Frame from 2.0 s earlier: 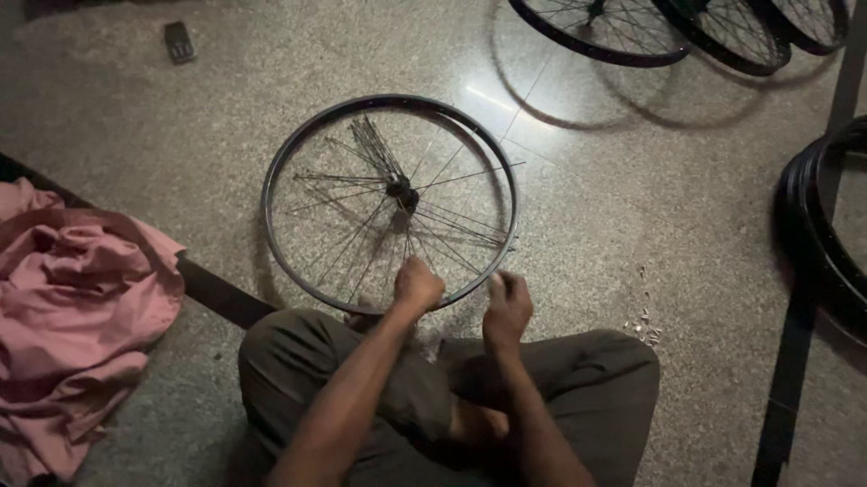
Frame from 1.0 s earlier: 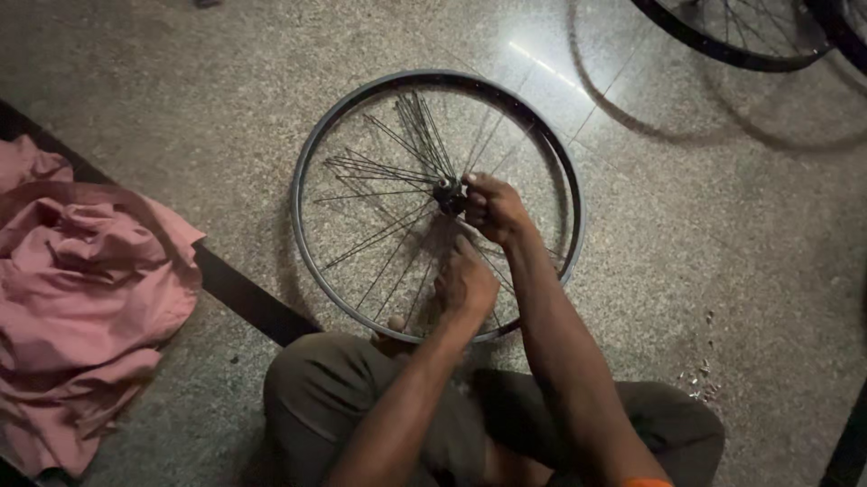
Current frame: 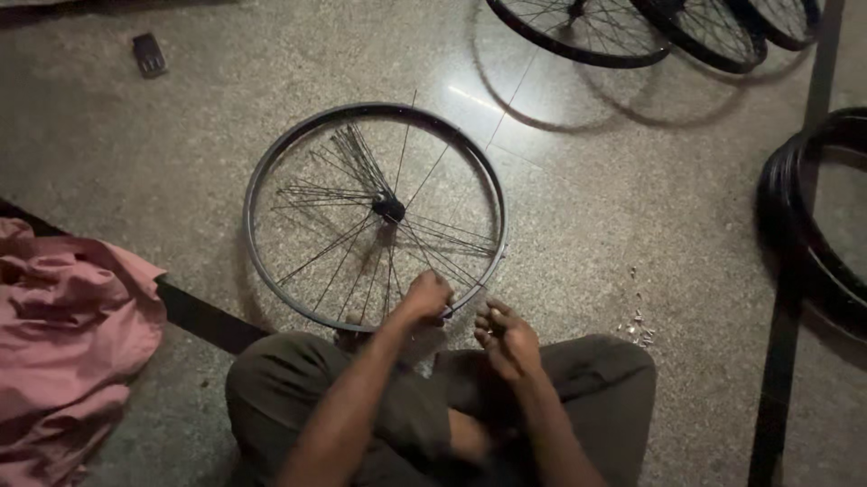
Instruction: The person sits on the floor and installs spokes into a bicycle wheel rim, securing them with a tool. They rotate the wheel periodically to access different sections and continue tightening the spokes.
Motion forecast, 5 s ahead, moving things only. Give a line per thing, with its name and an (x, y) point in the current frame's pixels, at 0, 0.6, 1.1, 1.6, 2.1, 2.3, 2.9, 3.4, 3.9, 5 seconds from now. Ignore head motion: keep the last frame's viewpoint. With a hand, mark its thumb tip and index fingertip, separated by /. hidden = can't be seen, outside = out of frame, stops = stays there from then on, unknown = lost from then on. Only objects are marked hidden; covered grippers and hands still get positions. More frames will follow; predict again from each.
left hand: (447, 286)/(444, 293) (453, 289)/(442, 294) (455, 289)/(446, 305) (455, 288)/(448, 304) (448, 289)/(436, 286) (453, 289)/(444, 296) (452, 286)/(443, 291) (451, 284)/(445, 298) (450, 285)/(447, 296) (443, 287)/(436, 278)
right hand: (496, 308)/(486, 299) (488, 294)/(484, 299) (479, 296)/(477, 293) (479, 294)/(479, 291) (462, 308)/(460, 309) (451, 311)/(450, 307) (454, 312)/(454, 305) (465, 300)/(451, 309) (454, 309)/(457, 296) (472, 300)/(461, 306)

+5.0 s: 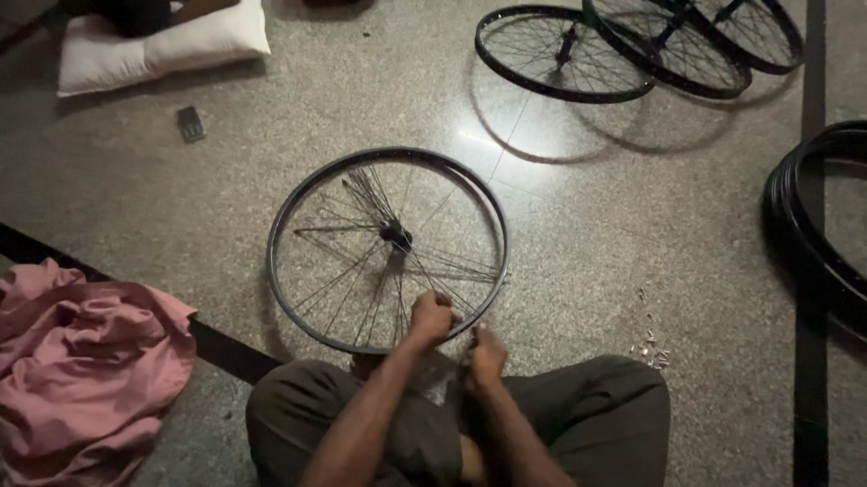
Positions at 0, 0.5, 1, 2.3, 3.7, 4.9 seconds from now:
left hand: (453, 314)/(446, 306) (408, 305)/(396, 295) (451, 320)/(451, 325) (462, 307)/(460, 315) (465, 309)/(462, 316) (441, 317)/(439, 320)
right hand: (483, 327)/(472, 333) (502, 319)/(503, 311) (480, 324)/(477, 322) (473, 331)/(470, 326) (481, 326)/(478, 326) (502, 322)/(493, 320)

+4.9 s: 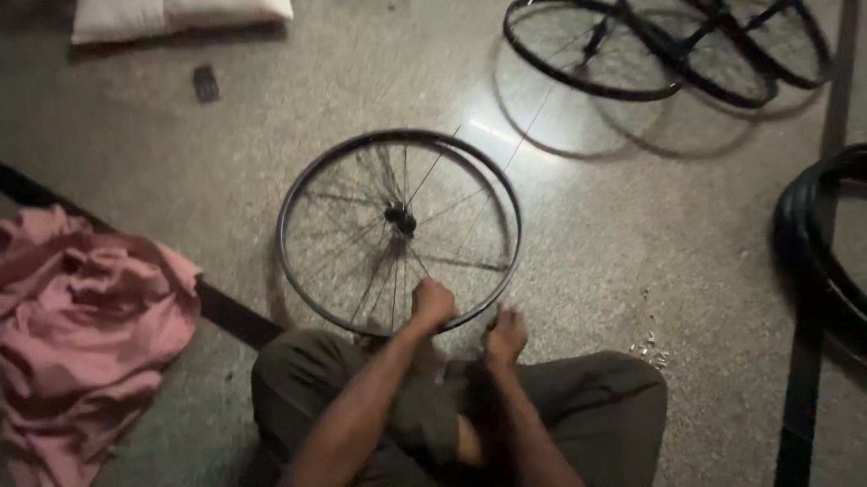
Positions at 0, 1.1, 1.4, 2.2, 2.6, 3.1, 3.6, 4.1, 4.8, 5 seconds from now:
left hand: (446, 299)/(443, 302) (425, 254)/(423, 253) (426, 250)/(425, 249) (429, 244)/(427, 241) (433, 246)/(438, 256) (457, 306)/(456, 313) (462, 305)/(454, 315) (459, 306)/(448, 312) (461, 298)/(450, 309) (453, 282)/(451, 291)
right hand: (507, 309)/(499, 306) (437, 231)/(432, 235) (419, 209)/(424, 221) (427, 204)/(430, 211) (493, 265)/(482, 270) (515, 316)/(507, 309) (503, 309)/(500, 303) (505, 290)/(505, 288) (483, 302)/(481, 305) (486, 294)/(483, 294)

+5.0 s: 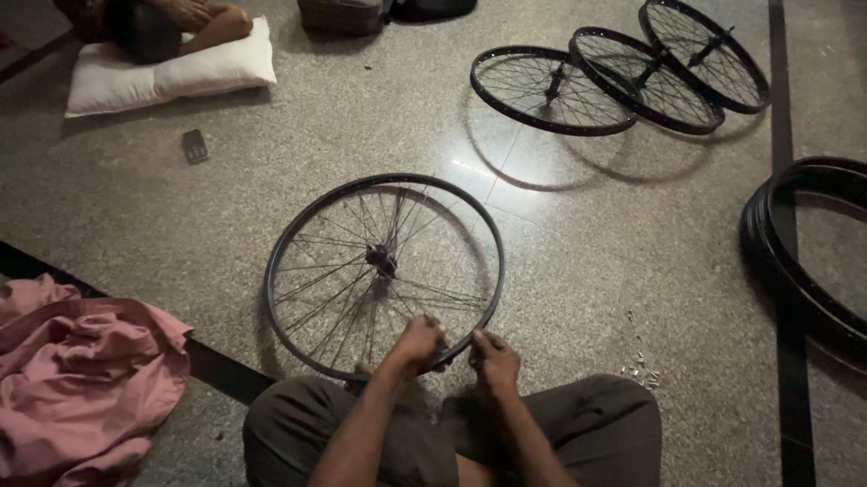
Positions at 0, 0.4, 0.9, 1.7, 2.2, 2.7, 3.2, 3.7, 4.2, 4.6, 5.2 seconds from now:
partly laced bicycle wheel: (385, 276) (384, 269) (384, 269) (382, 271) (385, 273) (384, 273) (384, 272) (385, 278) (371, 292) (395, 290) (404, 275)
left hand: (444, 327)/(443, 336) (449, 327)/(447, 327) (455, 329)/(451, 328) (455, 330)/(451, 329) (456, 334)/(454, 335) (458, 336)/(457, 337) (454, 335)/(451, 336) (445, 338)/(443, 340) (435, 335)/(421, 325) (459, 353)/(453, 353) (463, 333)/(455, 328)
right hand: (477, 336)/(474, 337) (463, 351)/(462, 344) (463, 353)/(461, 345) (466, 352)/(470, 341) (466, 353)/(468, 343) (473, 347)/(465, 351) (467, 354)/(470, 341) (468, 352)/(465, 349) (497, 337)/(495, 336) (503, 339)/(498, 339) (512, 338)/(509, 344)

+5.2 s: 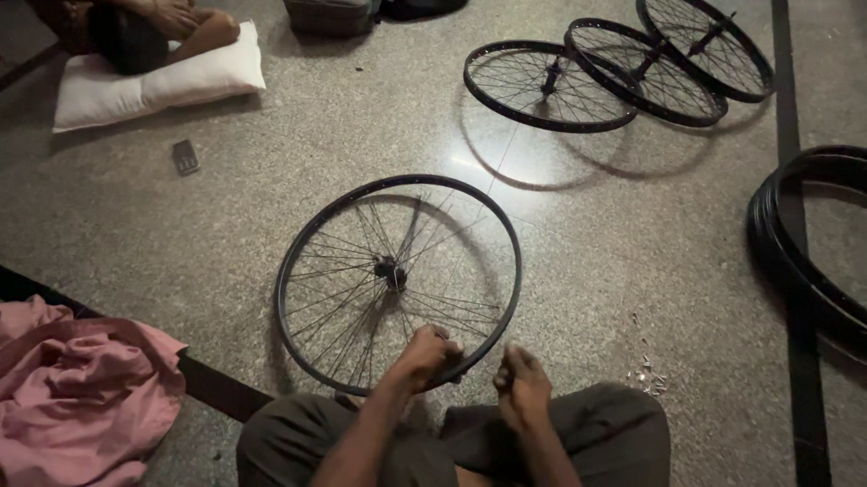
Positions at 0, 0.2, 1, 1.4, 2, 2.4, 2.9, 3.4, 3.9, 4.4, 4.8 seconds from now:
left hand: (461, 344)/(453, 339) (466, 347)/(457, 342) (467, 350)/(465, 360) (470, 350)/(468, 357) (467, 359)/(467, 362) (473, 370)/(472, 375) (462, 349)/(459, 349) (459, 356)/(457, 355) (466, 354)/(468, 361) (464, 358)/(456, 364) (469, 350)/(466, 358)
right hand: (513, 347)/(510, 353) (499, 366)/(496, 365) (490, 370)/(489, 362) (484, 364)/(488, 359) (480, 368)/(484, 364) (481, 372)/(482, 369) (473, 369)/(478, 366) (467, 364)/(470, 361) stops

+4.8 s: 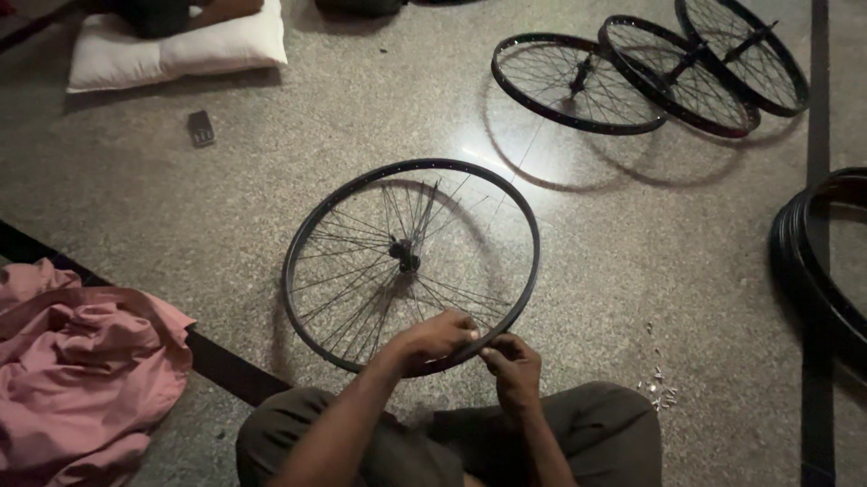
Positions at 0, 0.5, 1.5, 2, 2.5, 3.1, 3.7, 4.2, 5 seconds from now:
partly laced bicycle wheel: (410, 268) (415, 268) (411, 270) (412, 272) (408, 284) (402, 281) (401, 279) (401, 290) (403, 283)
left hand: (483, 338)/(479, 346) (482, 344)/(472, 340) (468, 340)/(464, 343) (469, 354)/(468, 365) (439, 377)/(435, 380) (423, 300)/(422, 303) (427, 304)/(415, 303) (429, 294)/(418, 291) (459, 358)/(458, 359)
right hand: (485, 351)/(487, 345) (487, 354)/(488, 347) (469, 357)/(477, 347) (474, 370)/(479, 366) (445, 271)/(438, 238) (437, 309)/(434, 306) (425, 254)/(424, 250) (477, 332)/(475, 332) (509, 338)/(508, 330)

